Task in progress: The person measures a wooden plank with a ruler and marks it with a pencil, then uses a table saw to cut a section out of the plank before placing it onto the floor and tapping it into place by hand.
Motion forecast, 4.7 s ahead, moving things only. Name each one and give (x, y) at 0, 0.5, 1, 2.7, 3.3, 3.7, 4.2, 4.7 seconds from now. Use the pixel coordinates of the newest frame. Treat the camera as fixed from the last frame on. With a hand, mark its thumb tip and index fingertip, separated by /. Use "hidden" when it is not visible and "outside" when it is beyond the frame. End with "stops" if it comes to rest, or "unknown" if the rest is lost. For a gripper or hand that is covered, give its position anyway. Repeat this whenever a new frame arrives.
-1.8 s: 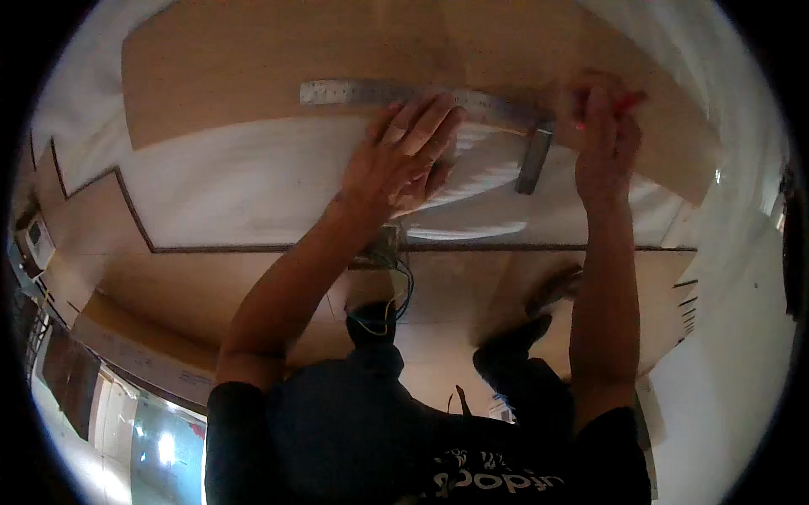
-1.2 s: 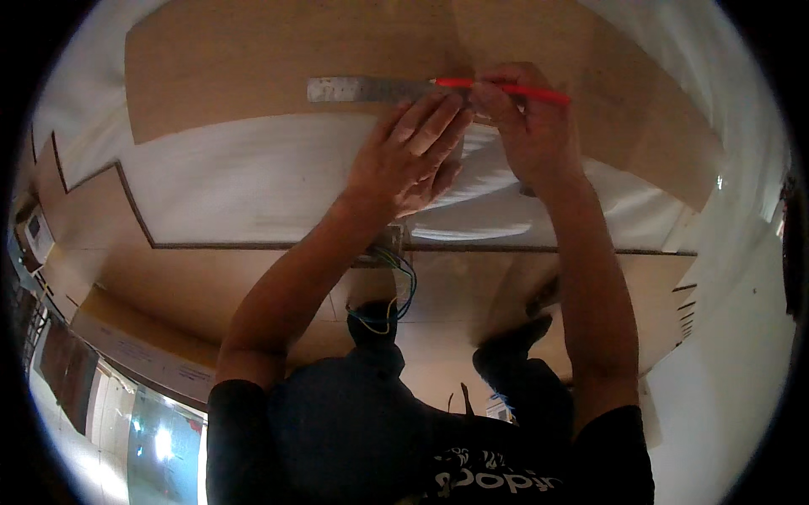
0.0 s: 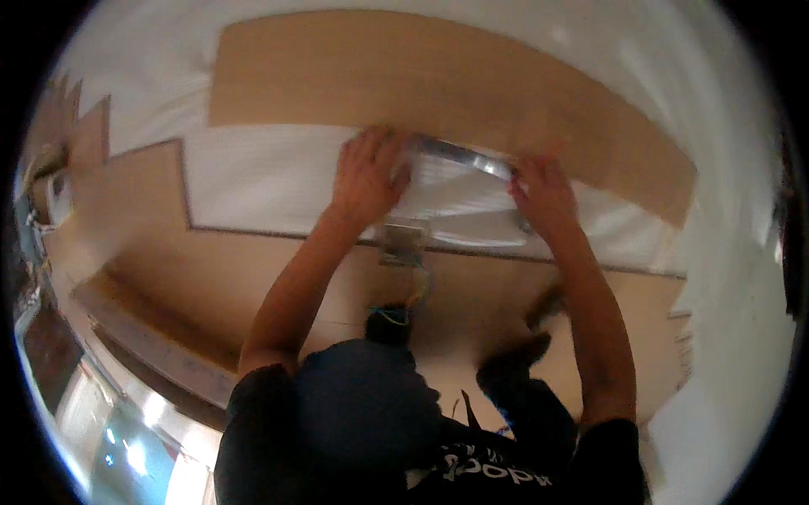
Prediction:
long wooden floor plank: (461, 86) (488, 106) (538, 143) outside outside outside outside outside
steel try-square ruler: (455, 153) (467, 317) (492, 340) hidden hidden hidden hidden hidden
red pencil: (521, 181) (500, 341) (478, 338) hidden hidden hidden hidden hidden
left hand: (405, 167)/(404, 130) (243, 104)/(233, 109) (142, 136)/(139, 118) outside outside outside outside outside
right hand: (519, 186)/(520, 167) (492, 345)/(488, 328) (606, 223)/(607, 197) outside outside outside outside outside

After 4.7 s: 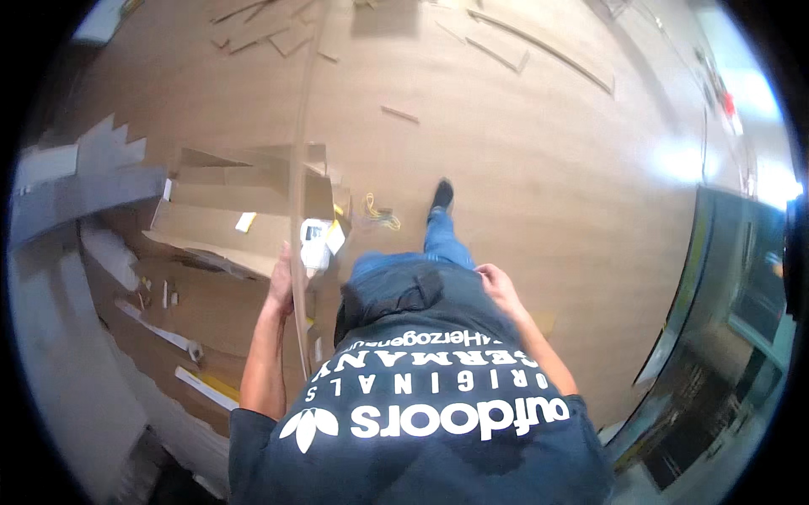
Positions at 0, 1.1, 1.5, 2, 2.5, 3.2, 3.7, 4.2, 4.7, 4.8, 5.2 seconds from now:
long wooden floor plank: (297, 208) outside outside outside outside stops
left hand: (286, 255)/(297, 268) outside outside outside outside outside stops
right hand: (477, 274)/(474, 272) outside outside outside outside outside outside outside stops

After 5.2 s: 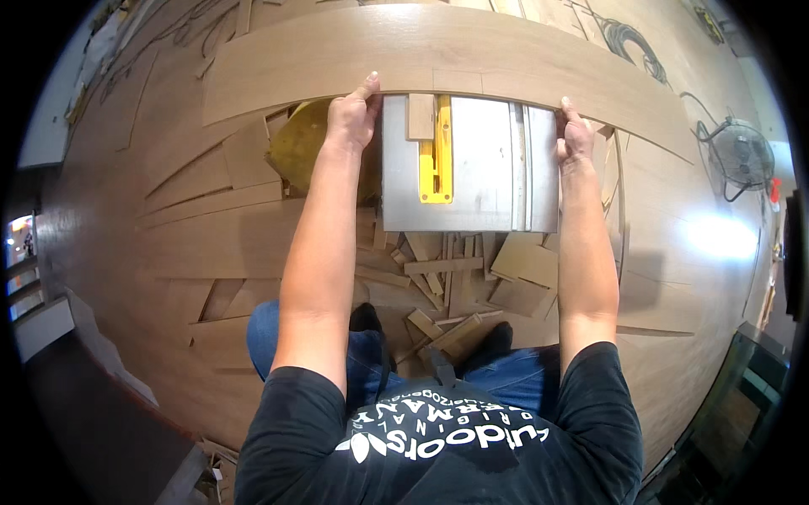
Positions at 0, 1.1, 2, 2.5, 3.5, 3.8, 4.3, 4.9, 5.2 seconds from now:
long wooden floor plank: (458, 49) (457, 57) (463, 67) (460, 68) (457, 69) (456, 37) (430, 41) stops
left hand: (375, 75)/(372, 74) (375, 80)/(373, 80) (372, 90)/(369, 89) (372, 92)/(369, 92) (372, 95)/(374, 98) (367, 62)/(368, 64) (372, 67)/(373, 69) (366, 73)/(365, 72) (366, 75)/(367, 75)
right hand: (564, 98)/(562, 100) (566, 103)/(564, 104) (570, 114)/(565, 116) (569, 115)/(567, 118) (570, 118)/(566, 121) (569, 85)/(566, 89) (553, 89)/(552, 97) stops

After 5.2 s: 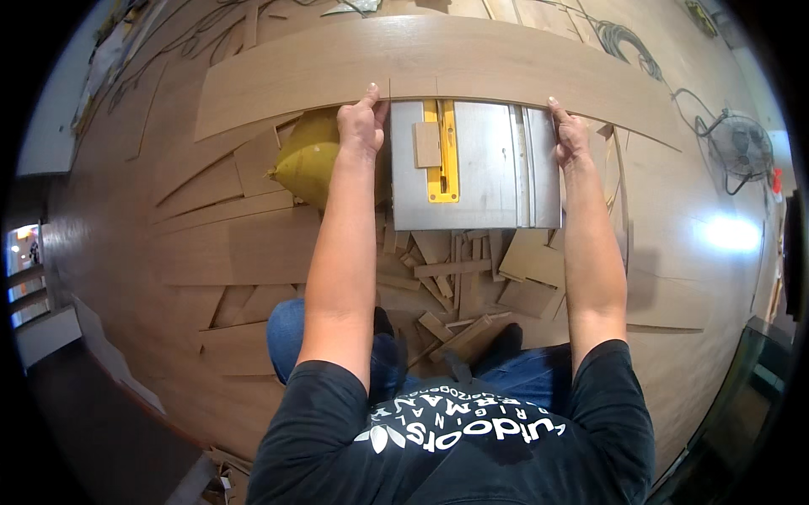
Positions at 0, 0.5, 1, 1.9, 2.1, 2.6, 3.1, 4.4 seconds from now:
long wooden floor plank: (432, 57) (435, 57) (436, 60) (439, 66) (437, 65) (437, 69) (439, 73) (534, 107)
left hand: (374, 85)/(375, 86) (376, 85)/(375, 85) (376, 88)/(376, 87) (376, 95)/(376, 94) (374, 96)/(374, 95) (373, 99)/(374, 98) (375, 102)/(375, 100) (415, 23)/(402, 39)
right hand: (551, 98)/(548, 106) (552, 100)/(551, 108) (553, 103)/(551, 109) (556, 112)/(556, 122) (555, 111)/(555, 123) (555, 114)/(555, 124) (556, 118)/(554, 128) (626, 280)/(622, 282)

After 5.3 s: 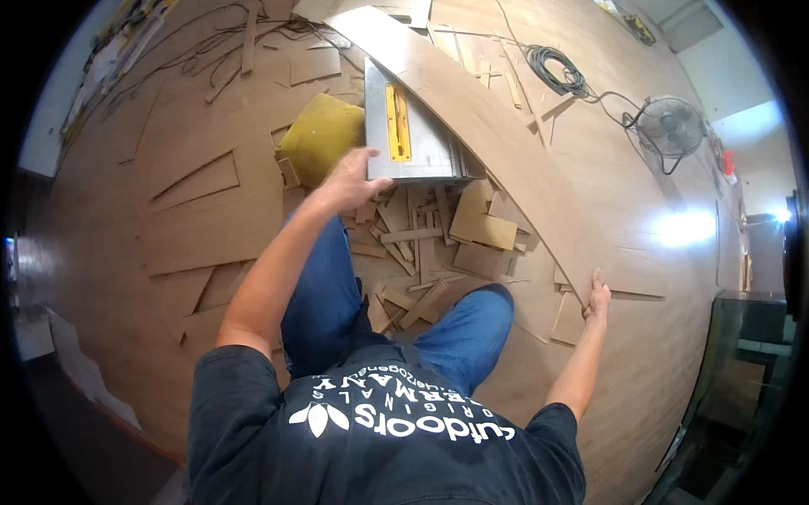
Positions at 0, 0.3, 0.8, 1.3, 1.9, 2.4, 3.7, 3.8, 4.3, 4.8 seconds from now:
long wooden floor plank: (493, 133) (493, 157) (467, 182) (442, 142) (449, 154) (438, 158) stops
small rectangular wood offcut: (377, 169) (251, 238) (251, 238) hidden hidden hidden hidden hidden hidden hidden
left hand: (388, 182)/(373, 151) (480, 199)/(478, 203) (468, 273)/(470, 265) (387, 65)/(382, 65) (407, 60)/(397, 52) (397, 57)/(395, 49) (392, 53)/(392, 48) (392, 53)/(392, 47) (391, 54)/(391, 49) (383, 54)/(383, 49)
right hand: (597, 270)/(592, 276) (587, 337)/(584, 330) (547, 284)/(557, 280) (501, 261)/(511, 256) (513, 270)/(512, 271) (497, 271)/(498, 269) (485, 267)/(489, 265) (486, 267)/(489, 265) (490, 266)/(493, 266) (494, 258)/(497, 258)

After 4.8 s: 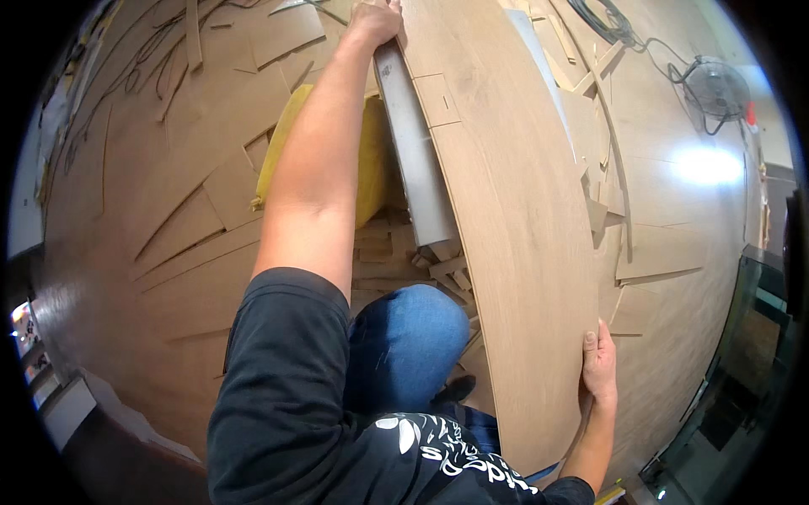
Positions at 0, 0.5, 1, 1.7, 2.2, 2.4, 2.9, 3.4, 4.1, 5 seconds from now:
right hand: (590, 330)/(586, 313) (586, 324)/(582, 307) (583, 321)/(578, 305) (593, 329)/(588, 313) (584, 330)/(580, 313) (579, 330)/(576, 313) (573, 328)/(571, 311) (573, 328)/(571, 312) (582, 333)/(580, 316) (576, 328)/(574, 311)

